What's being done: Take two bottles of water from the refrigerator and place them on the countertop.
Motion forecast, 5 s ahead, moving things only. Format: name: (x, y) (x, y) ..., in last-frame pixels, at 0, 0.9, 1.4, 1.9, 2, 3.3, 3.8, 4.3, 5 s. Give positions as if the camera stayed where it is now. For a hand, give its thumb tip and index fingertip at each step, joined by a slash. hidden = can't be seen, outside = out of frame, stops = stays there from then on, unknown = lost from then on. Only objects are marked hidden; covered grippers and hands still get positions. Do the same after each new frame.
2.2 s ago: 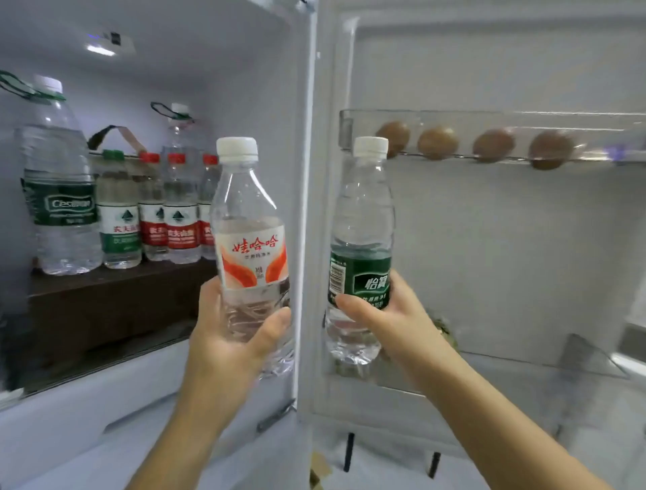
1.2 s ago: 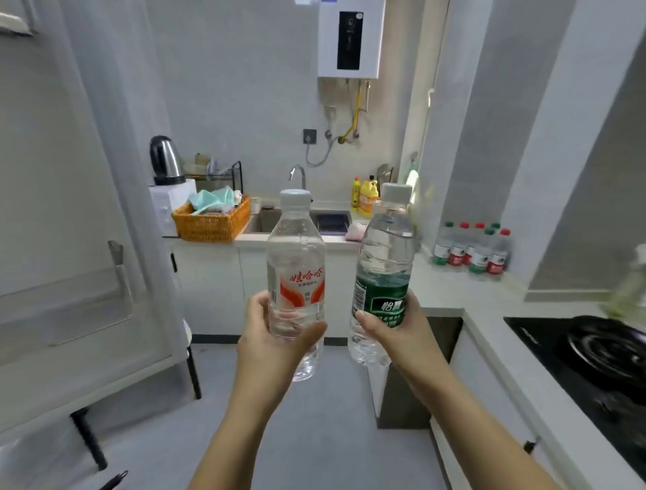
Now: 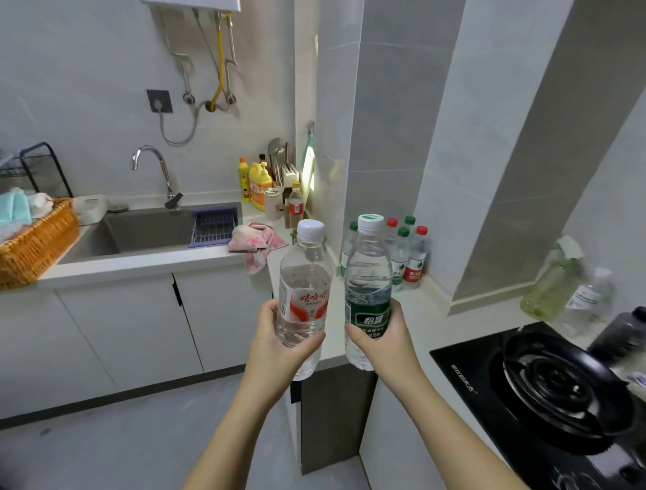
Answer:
white-capped water bottle with red and white label: (304, 298) (341, 293) (347, 294) (347, 302) (350, 299) (360, 282) (356, 275) stops
small white-capped water bottle with dark green label: (368, 293) (387, 280) (383, 281) (383, 287) (383, 283) (381, 261) (379, 260) (379, 260) hidden
left hand: (327, 333)/(295, 303) (352, 300)/(341, 282) (354, 297)/(344, 283) (348, 309)/(339, 296) (351, 306)/(342, 294) (365, 284)/(342, 265) (363, 302)/(337, 276) (353, 345)/(323, 310) outside
right hand: (343, 326)/(367, 299) (373, 300)/(386, 288) (368, 301)/(383, 290) (369, 311)/(389, 300) (369, 308)/(388, 298) (372, 286)/(383, 286) (387, 297)/(398, 281) (376, 326)/(383, 296) outside/(63, 463)

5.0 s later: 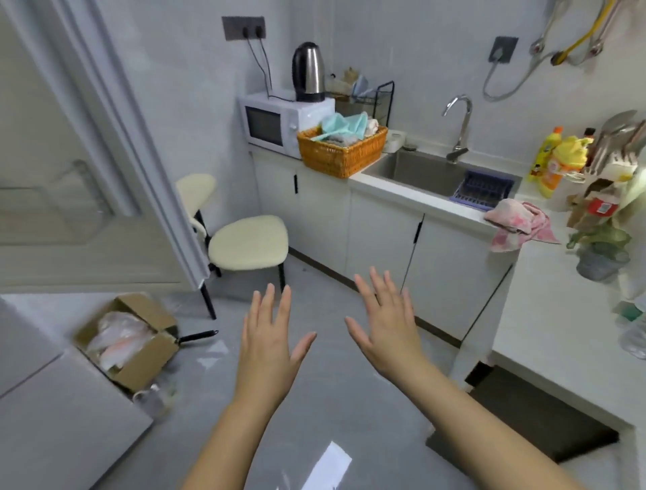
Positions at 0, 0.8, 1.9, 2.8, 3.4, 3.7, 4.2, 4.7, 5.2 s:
left hand: (313, 330)/(284, 284) outside outside outside outside outside outside outside outside
right hand: (347, 315)/(358, 273) outside outside outside outside outside outside outside outside

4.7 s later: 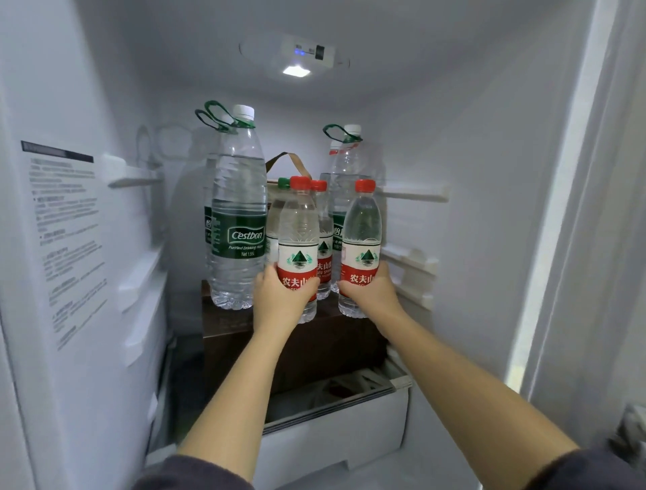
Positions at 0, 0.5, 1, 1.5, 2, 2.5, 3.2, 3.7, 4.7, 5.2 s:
red-capped water bottle with red label: (299, 250) (313, 253) (417, 380) hidden hidden hidden hidden hidden hidden hidden
red-capped water bottle with red label: (360, 249) (385, 263) (494, 365) outside hidden hidden hidden hidden hidden hidden
left hand: (317, 279)/(284, 262) (334, 290)/(305, 265) (467, 449)/(407, 384) unknown
right hand: (335, 283)/(360, 265) (352, 302)/(381, 277) (448, 435)/(463, 398) unknown

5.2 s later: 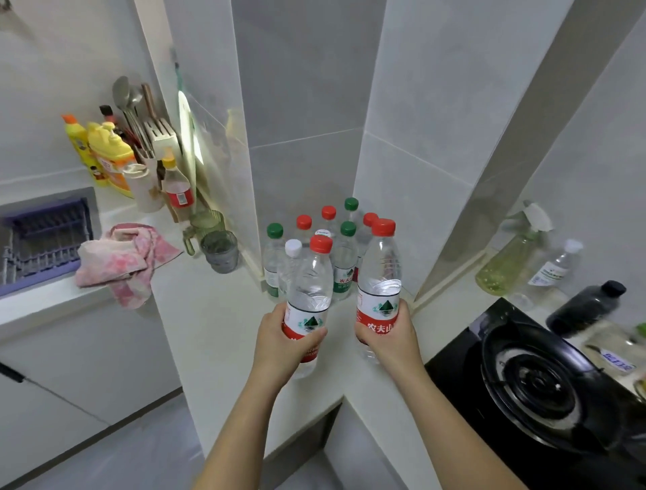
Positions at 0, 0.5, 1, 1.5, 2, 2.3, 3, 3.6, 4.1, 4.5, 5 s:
red-capped water bottle with red label: (309, 305) (314, 315) (320, 316) (356, 286) (362, 277) stops
red-capped water bottle with red label: (380, 290) (372, 307) (373, 300) (387, 276) (388, 262) stops
left hand: (324, 333)/(305, 310) (328, 342)/(310, 323) (328, 342)/(313, 328) (357, 314)/(341, 304) (361, 305)/(346, 296) (363, 304)/(346, 295) (295, 310)/(284, 324) (301, 306)/(269, 273) (295, 338)/(255, 299) (283, 437)/(226, 395) unknown
right hand: (354, 327)/(376, 303) (350, 333)/(366, 320) (351, 326)/(366, 311) (367, 310)/(387, 300) (374, 302)/(389, 290) (373, 301)/(387, 288) (347, 313)/(383, 291) (346, 311)/(383, 288) (354, 333)/(384, 291) (345, 400)/(361, 337) outside

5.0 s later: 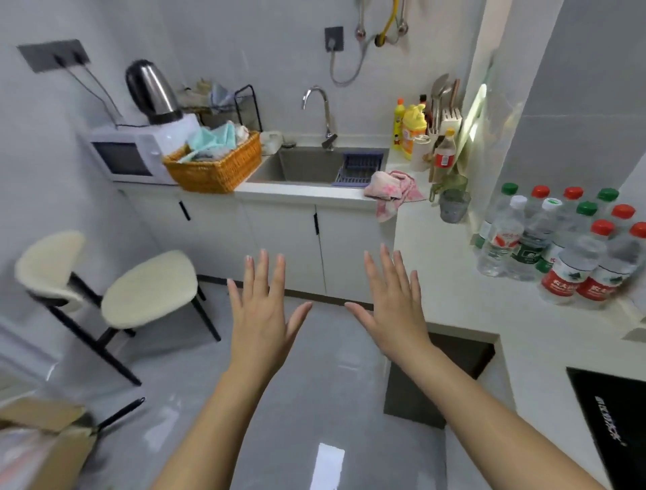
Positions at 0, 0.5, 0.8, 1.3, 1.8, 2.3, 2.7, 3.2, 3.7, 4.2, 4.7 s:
left hand: (309, 301)/(278, 257) outside outside unknown
right hand: (346, 299)/(369, 250) outside outside outside outside outside outside outside outside unknown

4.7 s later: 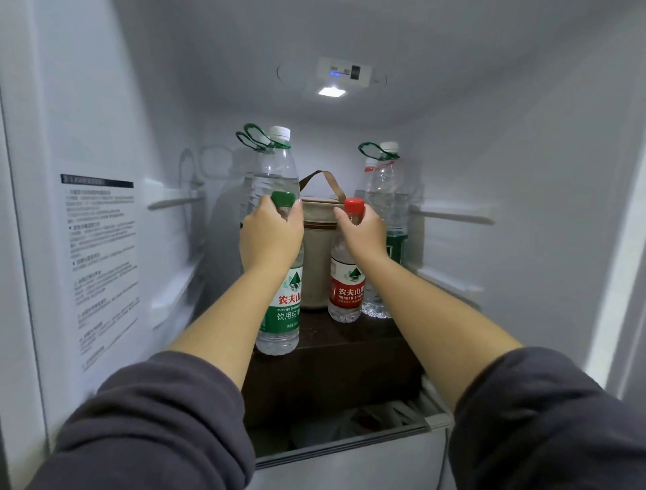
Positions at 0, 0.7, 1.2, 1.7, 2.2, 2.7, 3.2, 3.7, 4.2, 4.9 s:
green-capped water bottle with green and white label: (282, 275) (320, 321) (309, 371) (308, 367) outside outside outside outside hidden hidden
red-capped water bottle with red label: (348, 262) (394, 314) (372, 364) (371, 356) (387, 473) outside outside outside hidden hidden
left hand: (293, 197)/(284, 207) (346, 237)/(342, 251) (328, 295)/(322, 304) (335, 408)/(308, 379) outside outside outside unknown
right hand: (336, 208)/(341, 213) (390, 235)/(392, 255) (361, 296)/(365, 308) (345, 408)/(369, 372) outside outside outside unknown

